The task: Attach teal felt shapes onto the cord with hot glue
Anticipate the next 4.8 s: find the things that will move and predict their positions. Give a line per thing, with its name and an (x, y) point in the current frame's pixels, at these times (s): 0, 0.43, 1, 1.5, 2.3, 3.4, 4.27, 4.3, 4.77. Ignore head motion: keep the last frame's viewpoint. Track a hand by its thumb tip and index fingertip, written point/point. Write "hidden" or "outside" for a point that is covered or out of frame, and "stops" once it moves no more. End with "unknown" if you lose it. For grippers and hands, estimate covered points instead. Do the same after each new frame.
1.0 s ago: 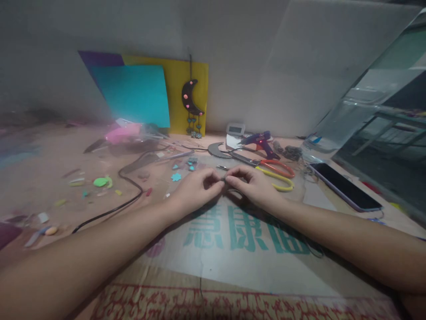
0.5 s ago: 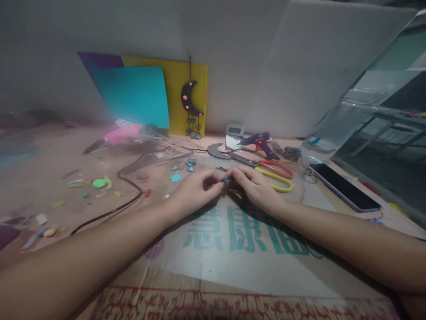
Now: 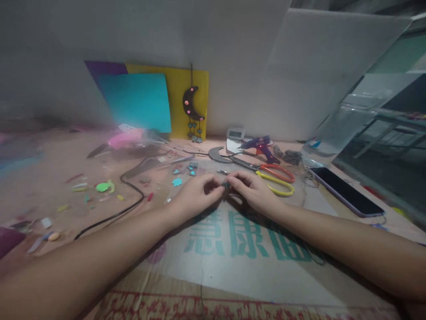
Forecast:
left hand: (223, 189)/(221, 193) (221, 187)/(221, 192) (221, 186)/(222, 190) (221, 186)/(222, 190) (222, 186)/(222, 190) (223, 186)/(224, 188) (216, 183)/(213, 188) stops
right hand: (228, 179)/(226, 185) (229, 177)/(226, 181) (231, 176)/(227, 180) (232, 177)/(229, 181) (232, 177)/(227, 181) (229, 179)/(228, 183) (270, 149)/(271, 152) (270, 150)/(270, 152) (263, 155)/(264, 150)

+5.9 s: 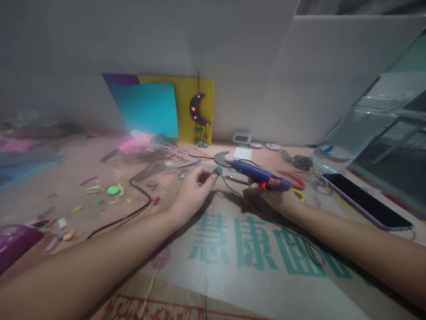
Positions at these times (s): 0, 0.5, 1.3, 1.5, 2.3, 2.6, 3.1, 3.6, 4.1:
right hand: (247, 183)/(253, 183) (247, 187)/(254, 188) (245, 189)/(255, 191) stops

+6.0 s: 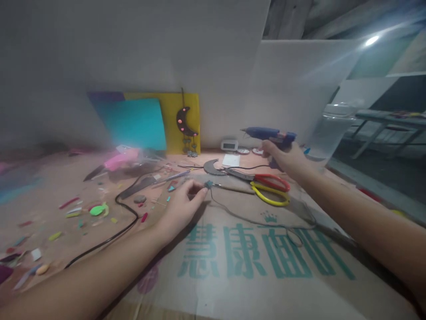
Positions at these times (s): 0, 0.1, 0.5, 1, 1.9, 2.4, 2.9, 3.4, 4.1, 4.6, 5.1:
teal felt shape on twine cord: (209, 184) (210, 186) (211, 187) (211, 187) (216, 191) (218, 194) (216, 196) (218, 195) (216, 195) (219, 201) (220, 201)
dark blue hot glue gun: hidden (268, 143) (260, 156) (252, 155) stops
left hand: (206, 188)/(204, 193) (207, 189)/(205, 194) (208, 190)/(206, 195) (208, 191)/(206, 195) (212, 195)/(212, 199) (215, 196)/(216, 198) (212, 195)/(211, 201) (213, 196)/(217, 196) (213, 196)/(216, 199) (217, 202)/(220, 205) (216, 201)/(222, 206)

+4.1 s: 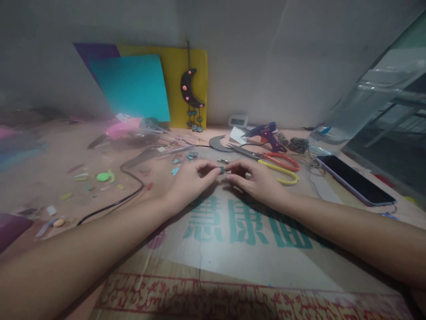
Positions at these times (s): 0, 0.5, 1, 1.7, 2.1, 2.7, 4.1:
left hand: (220, 170)/(223, 173) (224, 176)/(226, 180) (222, 174)/(228, 180) (224, 175)/(227, 184) (224, 175)/(227, 182) (219, 168)/(223, 173) (216, 165)/(220, 168)

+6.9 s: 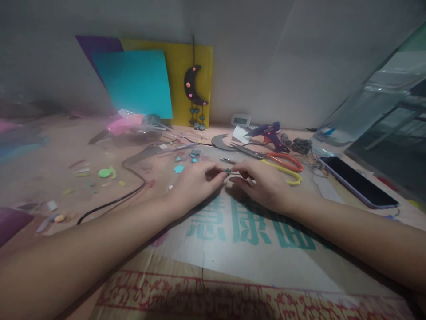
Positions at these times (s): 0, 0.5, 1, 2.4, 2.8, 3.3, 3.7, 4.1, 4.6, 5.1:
right hand: (233, 178)/(231, 174) (232, 175)/(232, 176) (230, 172)/(231, 174) (228, 174)/(230, 170) (232, 170)/(229, 168) stops

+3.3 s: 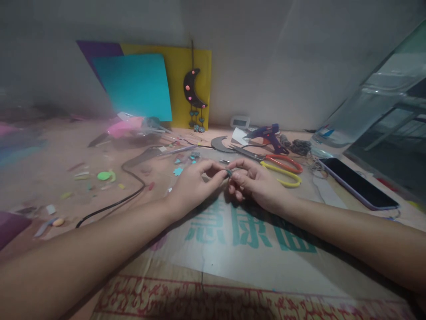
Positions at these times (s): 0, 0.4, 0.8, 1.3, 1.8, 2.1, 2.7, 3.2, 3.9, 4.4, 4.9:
left hand: (225, 173)/(226, 177) (226, 174)/(227, 178) (226, 175)/(229, 179) (227, 174)/(230, 176) (225, 173)/(229, 172) (226, 173)/(225, 174) (225, 171)/(221, 177) (221, 167)/(216, 173) (219, 173)/(218, 172) (223, 170)/(218, 173) (222, 173)/(224, 171)

